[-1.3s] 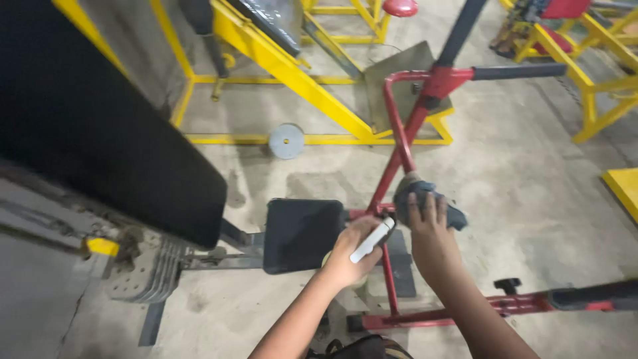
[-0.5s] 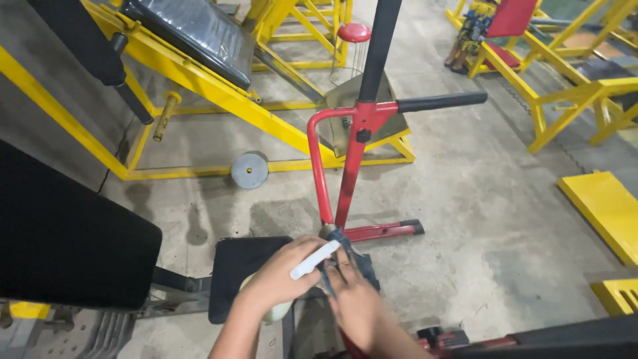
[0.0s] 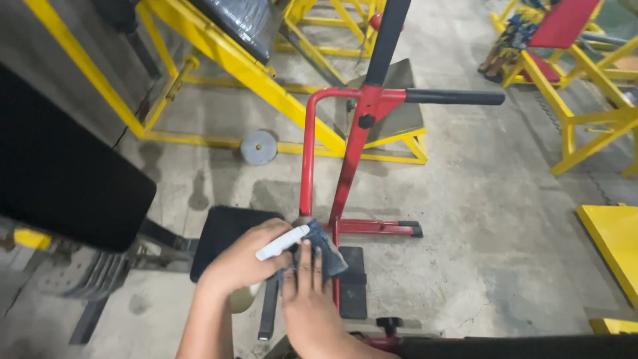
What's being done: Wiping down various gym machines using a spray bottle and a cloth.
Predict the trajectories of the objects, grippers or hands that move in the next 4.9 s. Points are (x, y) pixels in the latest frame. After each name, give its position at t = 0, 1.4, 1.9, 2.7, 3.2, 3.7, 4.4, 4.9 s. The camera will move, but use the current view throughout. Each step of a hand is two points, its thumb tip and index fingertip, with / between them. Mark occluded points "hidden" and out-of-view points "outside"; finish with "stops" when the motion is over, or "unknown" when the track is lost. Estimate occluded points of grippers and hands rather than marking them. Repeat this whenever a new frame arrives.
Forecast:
spray bottle with white trigger: (267, 259) (283, 290) (285, 319) outside outside outside outside outside
blue and yellow cloth: (319, 249) (328, 252) (311, 235) (292, 261) (296, 271) outside (384, 307) (403, 331)
left hand: (289, 259)/(295, 238) (304, 282)/(300, 256) (296, 292)/(268, 276) (354, 355)/(329, 341) outside outside outside outside
right hand: (291, 296)/(295, 266) (303, 307)/(295, 278) (286, 296)/(272, 263) (290, 294)/(285, 263) (300, 317)/(276, 299) outside (406, 330)/(384, 321) (435, 349)/(407, 347)

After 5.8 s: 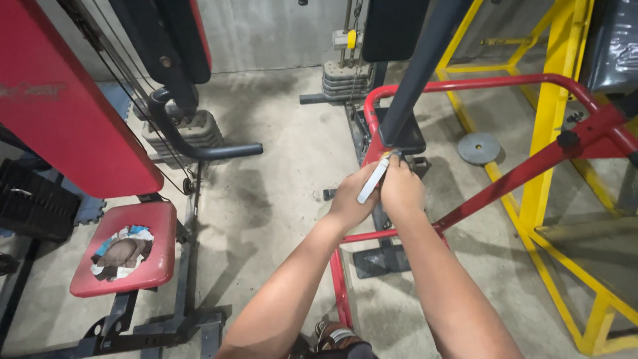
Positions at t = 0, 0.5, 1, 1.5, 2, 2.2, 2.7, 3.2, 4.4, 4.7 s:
spray bottle with white trigger: (366, 193) (325, 197) (208, 233) (222, 232) (212, 187) (205, 178) (201, 162) (192, 156) (168, 193) (177, 181)
blue and yellow cloth: (397, 158) (375, 161) (240, 207) (250, 216) (234, 123) (237, 140) (237, 149) (231, 142) (189, 130) (238, 142)
black padded pec deck arm with handle: (164, 40) (164, 40) (164, 40) (164, 40) (164, 40) outside (204, 5) outside outside (220, 0)
left hand: (376, 190)/(385, 160) (334, 188)/(337, 163) (227, 224)/(218, 208) (234, 226)/(230, 216) (225, 176)/(221, 166) (215, 168)/(210, 158) (213, 155)/(205, 138) (200, 153)/(202, 144) (183, 187)/(183, 173) (190, 180)/(191, 163)
right hand: (390, 174)/(394, 165) (353, 178)/(354, 159) (241, 173)/(227, 186) (252, 185)/(238, 194) (229, 131)/(224, 112) (234, 151)/(221, 130) (226, 155)/(224, 156) (235, 143)/(224, 133) (178, 133)/(194, 115) (229, 143)/(225, 136)

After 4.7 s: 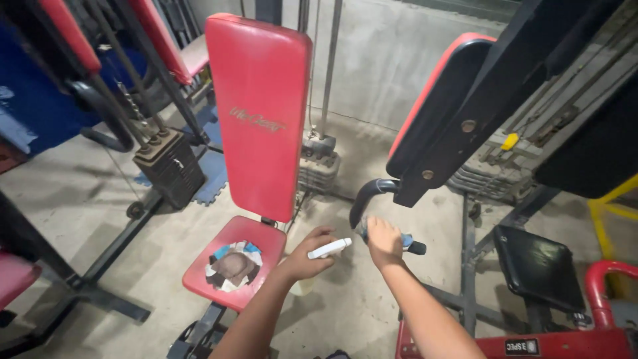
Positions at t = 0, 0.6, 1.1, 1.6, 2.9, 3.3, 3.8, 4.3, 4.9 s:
spray bottle with white trigger: (317, 259) (353, 208) (373, 204) (371, 202) (367, 206) (331, 205) (366, 204) stops
blue and yellow cloth: (382, 234) (442, 246) (517, 61) (474, 172) (436, 50) (391, 139) (476, 148) (523, 21) outside
black padded pec deck arm with handle: (465, 125) (472, 112) (463, 104) (474, 103) (467, 116) (459, 115) (465, 87) (451, 115) (466, 108)
left hand: (330, 263)/(338, 247) (369, 212)/(381, 196) (391, 210)/(398, 203) (387, 207)/(398, 201) (384, 210)/(396, 202) (397, 204)/(398, 179) (382, 208)/(392, 201) stops
right hand: (373, 231)/(372, 223) (448, 234)/(448, 235) (460, 92)/(497, 58) (462, 182)/(499, 170) (395, 89)/(407, 48) (379, 168)/(389, 136) (508, 172)/(507, 157) (467, 60)/(523, 8) (534, 2)/outside

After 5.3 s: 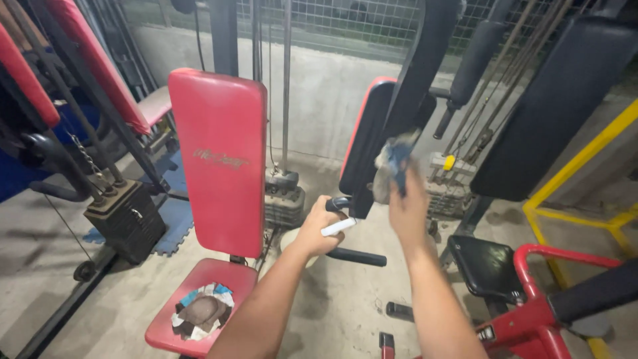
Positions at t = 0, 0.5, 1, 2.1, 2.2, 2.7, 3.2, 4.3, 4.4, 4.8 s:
spray bottle with white trigger: (324, 234) (323, 236) (325, 237) (329, 235) (329, 234) (325, 231) (325, 232) (289, 286) (284, 282) (312, 293)
blue and yellow cloth: (397, 165) (469, 116) (400, 176) (448, 103) (423, 150) (425, 180) (388, 146) (308, 258) (303, 258) (296, 246)
black padded pec deck arm with handle: (389, 135) (390, 141) (395, 136) (401, 136) (399, 137) (390, 134) (395, 105) (381, 133) stops
left hand: (338, 236)/(347, 227) (338, 238)/(345, 228) (340, 238)/(349, 224) (344, 237)/(354, 226) (343, 236)/(353, 226) (339, 233)/(348, 223) (340, 233)/(350, 223) (303, 274)/(306, 254) (301, 269)/(304, 255) (304, 316)/(313, 242)
right hand: (394, 181)/(404, 159) (475, 127)/(490, 115) (397, 179)/(408, 169) (445, 104)/(461, 93) (418, 147)/(438, 136) (430, 182)/(447, 172) (364, 159)/(400, 145) (332, 267)/(339, 256) (302, 286)/(316, 260) (309, 298)/(330, 250)

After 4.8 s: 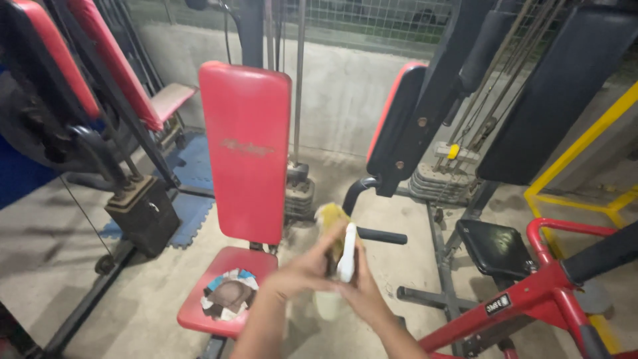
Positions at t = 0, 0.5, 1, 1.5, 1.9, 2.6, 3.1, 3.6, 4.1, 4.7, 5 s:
spray bottle with white trigger: (339, 274) (352, 273) (376, 235) (385, 197) (401, 185) (395, 216) (389, 223) (398, 235) (388, 240) (405, 254) (405, 266)
blue and yellow cloth: (333, 227) (339, 225) (317, 202) (358, 150) (401, 113) (399, 129) (371, 183) (401, 104) (368, 177) (375, 221) (391, 226)
black padded pec deck arm with handle: (419, 122) (419, 122) (419, 122) (419, 122) (437, 111) (430, 129) (426, 141) (421, 133) (417, 136) (423, 131) (423, 131)
left hand: (342, 291)/(348, 223) (322, 227)/(339, 222) (299, 202)/(312, 188) (347, 148)/(356, 139) (394, 109)/(398, 84) (399, 139)/(386, 107) (367, 182)/(372, 166) (408, 118)/(388, 86) (364, 183)/(357, 163) (375, 210)/(375, 198) (381, 212)/(380, 194)
right hand: (336, 279)/(356, 235) (341, 258)/(344, 234) (368, 216)/(370, 199) (385, 173)/(392, 164) (403, 150)/(408, 146) (392, 197)/(393, 180) (388, 206)/(392, 187) (399, 219)/(400, 202) (386, 223)/(386, 205) (405, 243)/(420, 197) (405, 245)/(395, 226)

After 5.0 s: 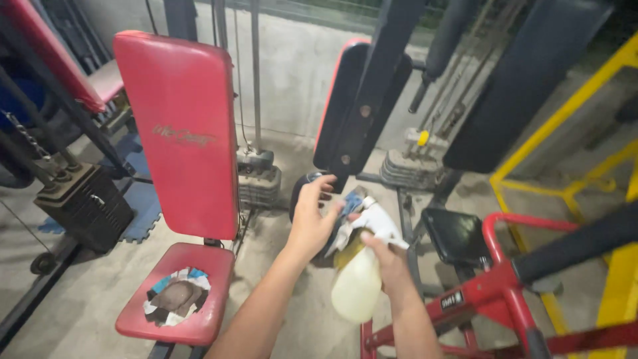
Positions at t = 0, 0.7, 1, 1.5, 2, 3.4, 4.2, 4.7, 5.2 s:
spray bottle with white trigger: (365, 259) (341, 265) (341, 233) (355, 198) (349, 201) (303, 214) (304, 214) (303, 220) (302, 223)
blue and yellow cloth: (349, 219) (368, 237) (428, 201) (404, 56) (361, 172) (408, 89) (420, 105) (376, 141) (343, 191)
black padded pec deck arm with handle: (363, 111) (363, 111) (363, 111) (380, 111) (354, 127) (381, 101) (376, 107) (384, 101) (380, 119)
left hand: (339, 205)/(336, 186) (351, 286)/(350, 246) (359, 243)/(347, 223) (367, 210)/(365, 182) (362, 212)/(359, 190) (315, 218)/(312, 194) (319, 220)/(319, 191) (314, 225)/(312, 215) (312, 229)/(312, 216)
right hand: (364, 238)/(354, 218) (369, 258)/(375, 229) (436, 195)/(454, 183) (418, 21)/(384, 20) (364, 173)/(344, 167) (386, 115)/(404, 90) (409, 121)/(431, 92) (349, 166)/(351, 141) (329, 214)/(336, 201)

